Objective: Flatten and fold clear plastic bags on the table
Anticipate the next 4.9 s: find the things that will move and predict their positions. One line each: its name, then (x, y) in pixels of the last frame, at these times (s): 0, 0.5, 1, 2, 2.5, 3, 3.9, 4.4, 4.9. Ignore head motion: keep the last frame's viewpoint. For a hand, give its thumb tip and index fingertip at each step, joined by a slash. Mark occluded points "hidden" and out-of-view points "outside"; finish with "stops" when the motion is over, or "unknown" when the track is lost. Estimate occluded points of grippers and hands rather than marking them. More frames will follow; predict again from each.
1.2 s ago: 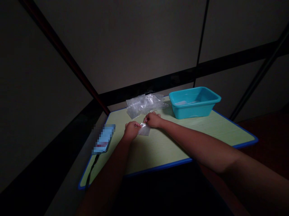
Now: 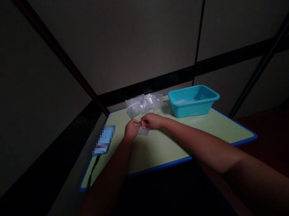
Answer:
small folded clear plastic bag: (144, 130) (143, 130) (146, 131) (146, 128) (145, 129) (142, 130) (140, 128) (143, 125) (143, 123)
left hand: (140, 125)/(139, 123) (137, 124)/(141, 122) (143, 132)/(148, 126) (149, 133)/(144, 122) (147, 133)/(143, 123) (143, 133)/(141, 125) (138, 124)/(137, 124) (140, 122)/(137, 123) (141, 121)/(142, 121)
right hand: (146, 126)/(144, 127) (148, 128)/(144, 130) (148, 128)/(145, 130) (147, 123)/(150, 122) (147, 126)/(148, 126) (146, 128)/(147, 124) (141, 124)/(137, 116) (147, 125)/(146, 123) (143, 123)/(146, 121)

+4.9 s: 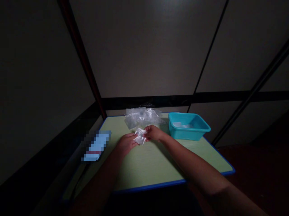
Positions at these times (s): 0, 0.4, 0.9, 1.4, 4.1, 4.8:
small folded clear plastic bag: (140, 136) (142, 140) (157, 121) (190, 122) (180, 123) hidden
left hand: (139, 134)/(140, 133) (142, 137)/(142, 136) (137, 131)/(142, 136) (139, 132)/(143, 137) (141, 131)/(141, 136) (137, 136)/(129, 128)
right hand: (141, 136)/(144, 135) (143, 134)/(143, 134) (161, 116)/(161, 116) (191, 119)/(193, 117) (184, 122)/(185, 119) (135, 122)/(137, 115)

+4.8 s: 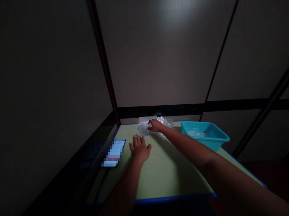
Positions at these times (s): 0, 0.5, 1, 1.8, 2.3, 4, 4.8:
large clear plastic bag: (156, 127) (155, 126) (158, 131) (153, 152) (153, 164) (157, 155) (157, 160)
left hand: (151, 144)/(142, 136) (149, 139)/(142, 133) (156, 140)/(152, 130) (154, 139)/(151, 143) (157, 147)/(152, 150) (150, 140)/(149, 136) (157, 167)/(157, 146)
right hand: (148, 130)/(149, 124) (151, 124)/(151, 126) (160, 123)/(162, 130) (162, 149)/(160, 145) (162, 149)/(158, 147) (163, 145)/(163, 143) (161, 159)/(155, 146)

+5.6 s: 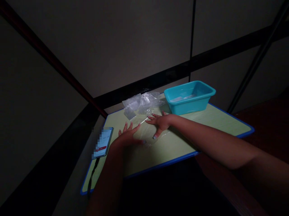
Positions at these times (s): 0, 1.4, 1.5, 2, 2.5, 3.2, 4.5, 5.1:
left hand: (143, 144)/(139, 125) (146, 137)/(138, 120) (148, 140)/(140, 120) (150, 147)/(144, 121) (149, 141)/(143, 120) (147, 137)/(141, 119) (152, 150)/(147, 124) (149, 147)/(145, 125)

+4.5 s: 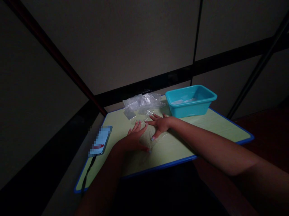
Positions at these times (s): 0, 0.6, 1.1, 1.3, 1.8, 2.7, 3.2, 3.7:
large clear plastic bag: (147, 138) (146, 140) (144, 141) (147, 140) (144, 140) (142, 143) stops
left hand: (150, 151)/(147, 125) (147, 148)/(144, 126) (142, 136)/(138, 122) (145, 152)/(145, 141) (160, 170)/(150, 152) (125, 161)/(125, 154) (136, 152)/(140, 151) (119, 154)/(127, 152)
right hand: (154, 141)/(145, 121) (150, 139)/(144, 118) (145, 142)/(138, 121) unknown

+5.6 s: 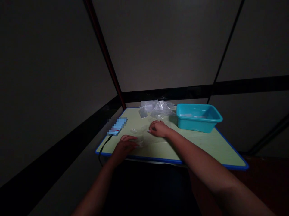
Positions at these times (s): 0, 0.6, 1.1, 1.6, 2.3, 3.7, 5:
large clear plastic bag: (147, 137) (147, 140) (152, 141) (152, 142) (152, 137) (152, 136) (153, 135)
left hand: (137, 147)/(137, 145) (138, 142)/(138, 135) (146, 144)/(140, 132) (145, 142)/(140, 132) (145, 142)/(140, 133) (147, 128)/(146, 122) (149, 128)/(149, 120)

